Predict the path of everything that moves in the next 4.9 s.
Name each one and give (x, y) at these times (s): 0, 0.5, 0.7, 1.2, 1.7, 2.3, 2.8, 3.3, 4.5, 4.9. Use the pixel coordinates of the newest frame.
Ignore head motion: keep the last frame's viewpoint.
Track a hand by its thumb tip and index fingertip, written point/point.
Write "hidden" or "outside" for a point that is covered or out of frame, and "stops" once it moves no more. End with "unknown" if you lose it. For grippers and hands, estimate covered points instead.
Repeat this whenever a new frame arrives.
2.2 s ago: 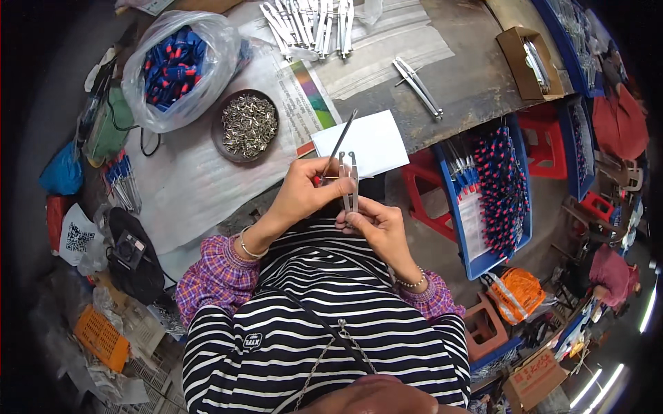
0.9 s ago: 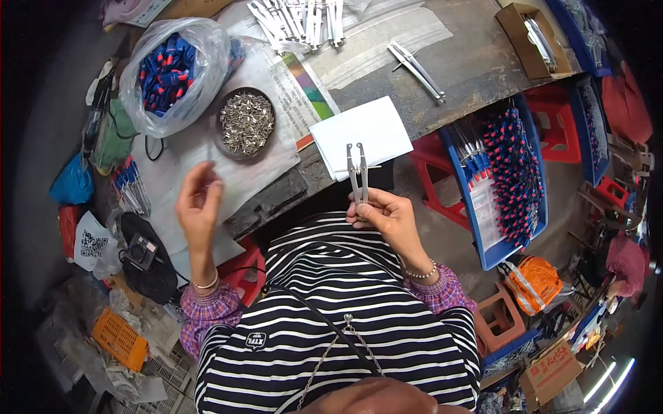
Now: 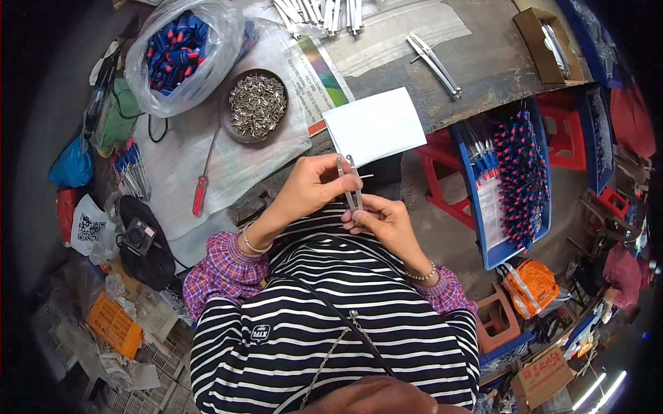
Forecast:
metal compass leg: (345, 184) (344, 183) (347, 183) (348, 183) (346, 182) (349, 181) (342, 185) (342, 174) (336, 163) (340, 164)
metal compass leg: (356, 183) (356, 181) (358, 182) (359, 182) (359, 181) (362, 179) (357, 180) (355, 167) (454, 104) (429, 92)
threaded rod with thumbwheel: (353, 178) (351, 177) (353, 177) (354, 177) (352, 176) (354, 174) (348, 174) (349, 163) (341, 155) (346, 156)
assembled metal compass: (434, 64) (434, 64) (434, 64) (434, 64) (434, 64) (434, 64) (434, 64) (432, 36) (433, 41) (433, 41)
left hand: (355, 182)/(352, 182) (356, 179)/(351, 175) (353, 187)/(347, 179) (353, 189)/(349, 184) (357, 179)/(356, 172) (356, 186)/(354, 169) (346, 185)/(349, 168) (346, 174)/(349, 157) (339, 165)/(337, 149) (343, 167)/(343, 149)
right hand: (355, 214)/(347, 201) (355, 212)/(347, 200) (356, 212)/(347, 199) (356, 212)/(348, 202) (358, 211)/(349, 198) (359, 208)/(350, 196) (453, 114)/(452, 103) (437, 47)/(438, 32) (444, 97)/(448, 86) (429, 95)/(432, 85)

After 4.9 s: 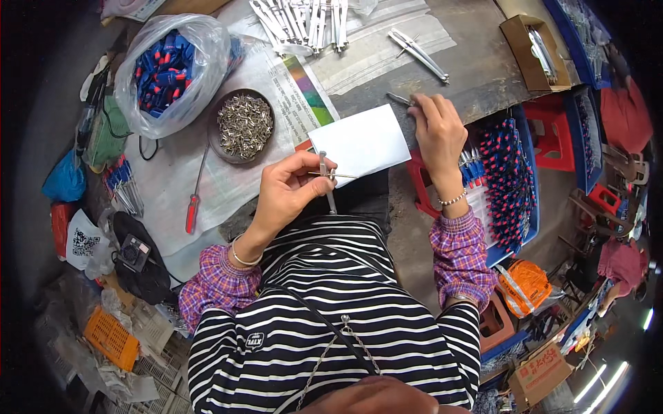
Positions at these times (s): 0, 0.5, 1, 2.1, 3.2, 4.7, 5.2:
metal compass leg: (327, 182) (329, 183) (332, 185) (342, 191) (346, 194) (339, 201) (342, 208)
threaded rod with thumbwheel: (333, 174) (335, 176) (340, 179) (345, 184) (372, 206) (362, 215) (356, 213)
left hand: (330, 185)/(329, 167) (332, 186)/(333, 168) (335, 187)/(336, 170) (341, 193)/(343, 179) (344, 192)/(350, 183) (343, 204)/(350, 194) (344, 207)/(351, 197)
right hand: (414, 109)/(418, 98) (418, 106)/(420, 98) (421, 108)/(426, 100) (352, 190)/(352, 182) (378, 198)/(367, 197) (362, 222)/(361, 211) (364, 223)/(363, 210)

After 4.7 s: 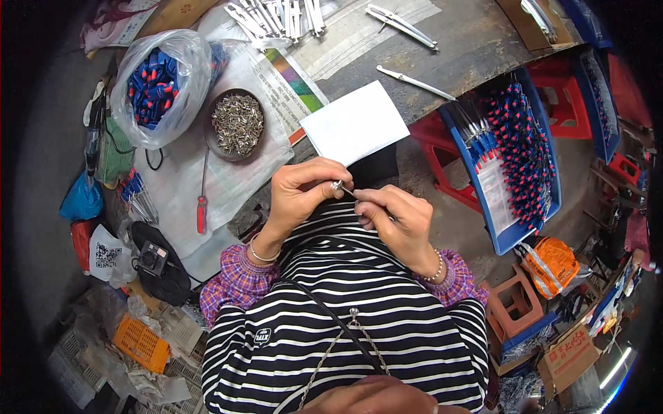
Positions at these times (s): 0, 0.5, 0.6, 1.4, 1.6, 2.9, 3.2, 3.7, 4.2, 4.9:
metal compass leg: (337, 186) (341, 193) (342, 196) (361, 191) (364, 187) (343, 183) (337, 181) (337, 166) (339, 159) (346, 172)
metal compass leg: (416, 83) (416, 83) (416, 83) (416, 83) (416, 83) (405, 79) (420, 90) (393, 162) (383, 171) (375, 179)
threaded rod with thumbwheel: (360, 199) (355, 197) (356, 200) (369, 192) (371, 192) (355, 182) (349, 181) (352, 166) (351, 170) (363, 178)
left hand: (341, 189)/(347, 178) (343, 193)/(348, 181) (346, 197)/(351, 185) (360, 192)/(365, 182) (361, 191)/(363, 182) (346, 183)/(346, 172) (340, 179)/(341, 170) (343, 171)/(340, 154) (346, 170)/(341, 158) (359, 178)/(359, 176)
right hand: (362, 206)/(359, 194) (365, 207)/(361, 193) (371, 210)/(363, 195) (378, 201)/(373, 194) (381, 197)/(375, 192) (405, 83)/(405, 69) (421, 93)/(416, 85) (398, 162)/(379, 152) (391, 167)/(376, 164) (380, 180)/(376, 178)

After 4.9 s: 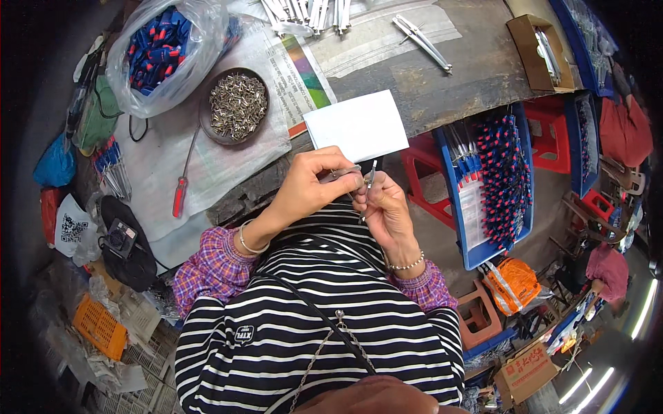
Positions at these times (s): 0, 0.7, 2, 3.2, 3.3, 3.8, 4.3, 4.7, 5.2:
metal compass leg: (342, 173) (341, 175) (346, 182) (340, 179) (339, 180) (337, 181) (332, 184) (337, 183) (341, 187)
metal compass leg: (369, 184) (365, 184) (375, 187) (373, 187) (372, 188) (368, 189) (364, 193) (358, 193) (365, 185)
left hand: (354, 181)/(354, 180) (351, 180)/(354, 170) (351, 189)/(358, 175) (350, 187)/(355, 177) (350, 188)/(355, 180) (347, 188)/(352, 180) stops
right hand: (373, 186)/(369, 184) (371, 183)/(358, 176) (380, 186)/(372, 177) (365, 192)/(370, 182) (364, 191)/(369, 182) (363, 193)/(368, 189) (360, 197)/(364, 188) (356, 194)/(359, 187) (362, 184)/(361, 173)

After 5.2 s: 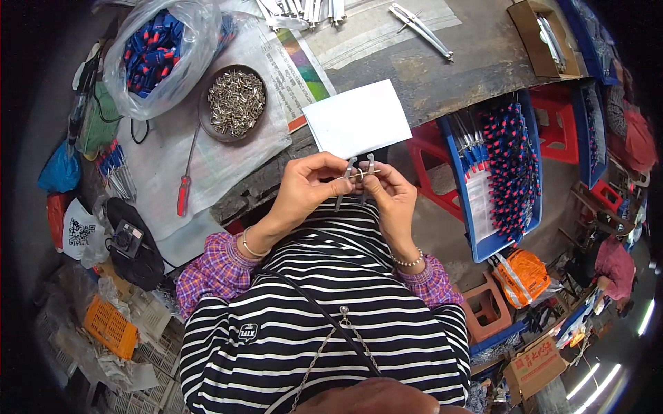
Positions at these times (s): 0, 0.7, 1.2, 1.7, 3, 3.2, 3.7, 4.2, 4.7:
threaded rod with thumbwheel: (360, 174) (355, 165) (359, 167) (352, 173) (345, 175) stops
left hand: (348, 184)/(352, 171) (337, 168)/(346, 160) (342, 161)/(350, 153) (354, 177)/(352, 178) (347, 186)/(345, 175) (347, 187)/(346, 172) (346, 177)/(344, 175) (345, 183)/(343, 179) (346, 180)/(343, 173)
right hand: (366, 177)/(365, 165) (357, 191)/(351, 176) (348, 197)/(339, 189) (342, 205)/(337, 199) stops

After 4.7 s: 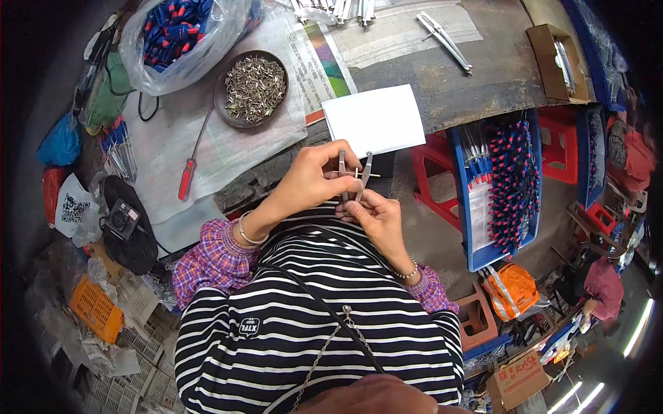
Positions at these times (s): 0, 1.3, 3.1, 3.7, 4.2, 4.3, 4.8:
metal compass leg: (343, 176) (349, 177) (353, 176) (354, 195) (354, 179) stops
metal compass leg: hidden (368, 179) (369, 178) (377, 200) (372, 181) stops
threaded rod with thumbwheel: (356, 173) (362, 175) (364, 173) (364, 194) (366, 177) stops
left hand: (357, 179)/(355, 171) (362, 180)/(360, 174) (361, 181)/(361, 171) (359, 191)/(366, 184) (359, 179)/(360, 172) (361, 179)/(363, 171) (363, 176)/(368, 167)

